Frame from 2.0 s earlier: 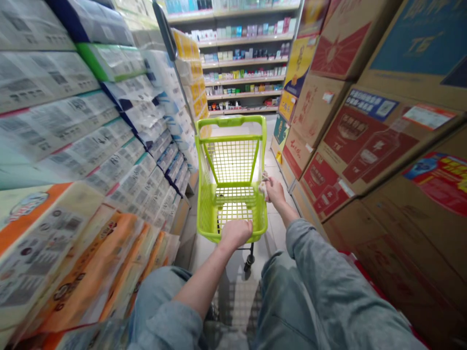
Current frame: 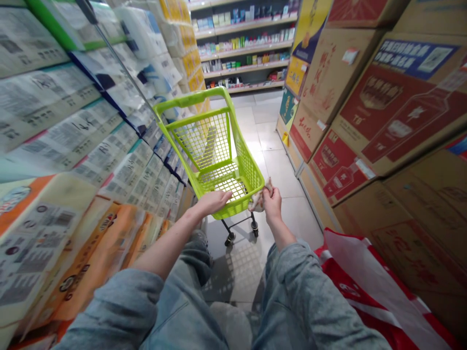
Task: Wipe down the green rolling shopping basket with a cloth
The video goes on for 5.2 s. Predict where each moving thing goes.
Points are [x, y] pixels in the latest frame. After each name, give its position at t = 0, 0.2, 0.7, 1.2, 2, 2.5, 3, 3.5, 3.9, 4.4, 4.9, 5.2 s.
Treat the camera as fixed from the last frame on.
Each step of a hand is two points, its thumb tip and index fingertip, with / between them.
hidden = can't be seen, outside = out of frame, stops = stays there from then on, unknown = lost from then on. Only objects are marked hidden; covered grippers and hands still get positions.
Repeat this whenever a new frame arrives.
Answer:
beige cleaning cloth: [260, 198] [258, 198] [230, 221] [262, 201] [252, 208] [260, 201] [259, 201] [260, 199] [256, 210] [254, 201] [258, 203] [253, 202]
left hand: [236, 193]/[231, 202] [233, 198]/[226, 207] [238, 199]/[235, 203] [240, 197]/[237, 203] [246, 195]/[238, 203] [243, 198]/[238, 203] [251, 197]/[240, 203] [252, 193]/[241, 199] [253, 191]/[242, 198] stops
right hand: [264, 189]/[266, 189] [260, 194]/[262, 192] [239, 205]/[240, 207] [264, 193]/[267, 195] [257, 199]/[258, 203] [263, 191]/[265, 191] [263, 191]/[263, 191] [264, 190]/[264, 186] [259, 197]/[261, 203] [260, 192]/[259, 194] [261, 191]/[263, 197] [258, 193]/[258, 198]

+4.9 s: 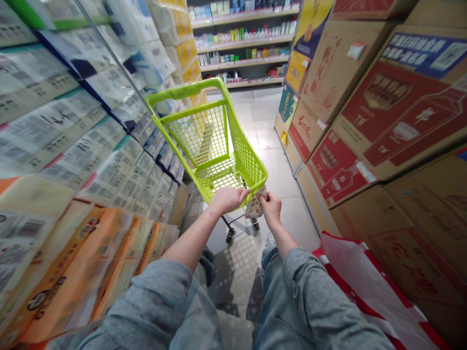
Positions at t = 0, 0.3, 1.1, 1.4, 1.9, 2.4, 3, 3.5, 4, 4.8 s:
beige cleaning cloth: [254, 206] [250, 205] [249, 211] [252, 217] [246, 213] [251, 209] [252, 208] [247, 209] [246, 219] [243, 213]
right hand: [258, 194]/[260, 200] [254, 196]/[254, 202] [251, 200]/[249, 197] [256, 206]/[256, 211] [249, 203]/[247, 201] [257, 200]/[258, 196] [255, 198]/[254, 199] [250, 201]/[249, 203] [249, 209]/[249, 213] [246, 205]/[245, 202]

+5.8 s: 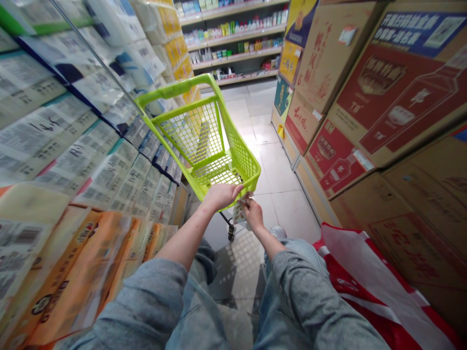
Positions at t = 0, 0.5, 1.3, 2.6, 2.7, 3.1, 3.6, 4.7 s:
beige cleaning cloth: [240, 209] [242, 204] [240, 206] [240, 202] [241, 203] [237, 202] [246, 203] [245, 199]
left hand: [243, 187]/[234, 194] [243, 186]/[235, 193] [226, 189]/[220, 197] [227, 190]/[219, 198] [228, 189]/[220, 197] [231, 188]/[222, 196] [231, 188]/[221, 197] [236, 185]/[226, 193]

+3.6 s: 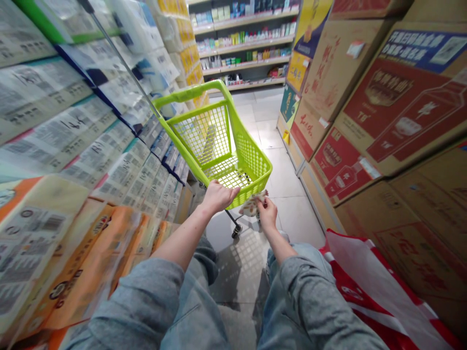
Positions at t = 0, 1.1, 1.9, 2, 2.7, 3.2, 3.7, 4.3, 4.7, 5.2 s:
beige cleaning cloth: [252, 205] [250, 201] [248, 204] [246, 207] [251, 198] [248, 201] [249, 200] [239, 206] [243, 204] [247, 201]
left hand: [239, 189]/[228, 197] [243, 186]/[233, 194] [243, 186]/[232, 194] [243, 186]/[233, 194] [248, 186]/[236, 194] [247, 185]/[238, 193] [247, 186]/[237, 193] [246, 187]/[239, 190] [244, 187]/[239, 191] [234, 187]/[230, 193]
right hand: [257, 200]/[255, 202] [251, 200]/[252, 197] [248, 204]/[249, 196] [248, 206]/[249, 201] [250, 197]/[252, 196] [251, 201]/[248, 195] [249, 200]/[246, 193] [243, 204]/[238, 199] [248, 205]/[241, 199] [254, 199]/[250, 189]

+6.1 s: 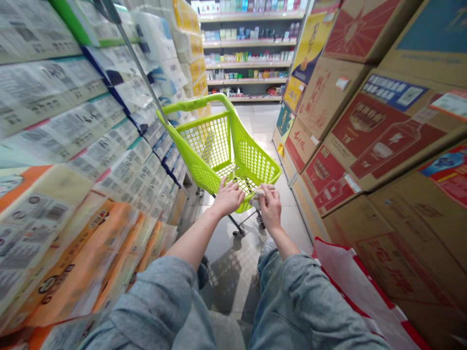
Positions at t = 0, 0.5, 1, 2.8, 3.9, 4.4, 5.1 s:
green rolling shopping basket: [225, 160] [222, 164] [221, 167] [216, 170] [211, 171] stops
beige cleaning cloth: [258, 196] [277, 182] [261, 199] [279, 190] [246, 191] [274, 198] [269, 205]
left hand: [245, 193]/[241, 198] [247, 200]/[243, 205] [248, 202]/[244, 204] [236, 191]/[232, 189] [245, 189]/[236, 190] [248, 188]/[237, 190] [249, 187]/[238, 189]
right hand: [264, 195]/[263, 185] [278, 176]/[275, 176] [265, 194]/[260, 193] [279, 194]/[282, 191] [253, 193]/[255, 179] [280, 199]/[283, 192] [274, 203]/[274, 198]

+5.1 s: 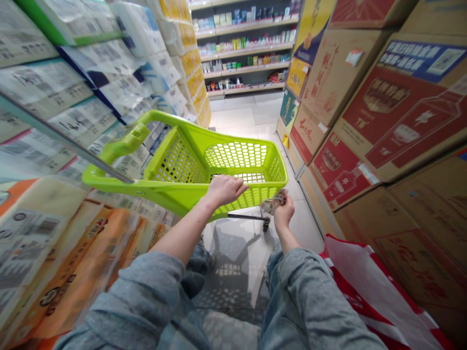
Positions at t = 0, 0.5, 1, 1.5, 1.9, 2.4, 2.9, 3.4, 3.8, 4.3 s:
green rolling shopping basket: [206, 169] [204, 169] [204, 169] [204, 170] [202, 169] [197, 176] [196, 178] [197, 178] [199, 175] [201, 172]
beige cleaning cloth: [272, 203] [272, 201] [269, 201] [266, 185] [254, 185] [255, 187] [225, 192] [262, 188] [265, 186] [252, 204]
left hand: [248, 186]/[237, 188] [248, 185]/[238, 187] [248, 182]/[239, 185] [247, 183]/[239, 185] [246, 184]/[238, 185] [194, 188]/[190, 189] [195, 189]/[194, 191] [199, 189]/[195, 191] [226, 188]/[220, 189] [233, 185]/[226, 187]
right hand: [277, 201]/[278, 195] [274, 201]/[274, 195] [272, 198]/[273, 193] [271, 187]/[267, 173] [259, 186]/[254, 174] [258, 188]/[256, 177] [227, 194]/[226, 184] [266, 192]/[262, 176] [266, 188]/[267, 174] [257, 204]/[252, 193]

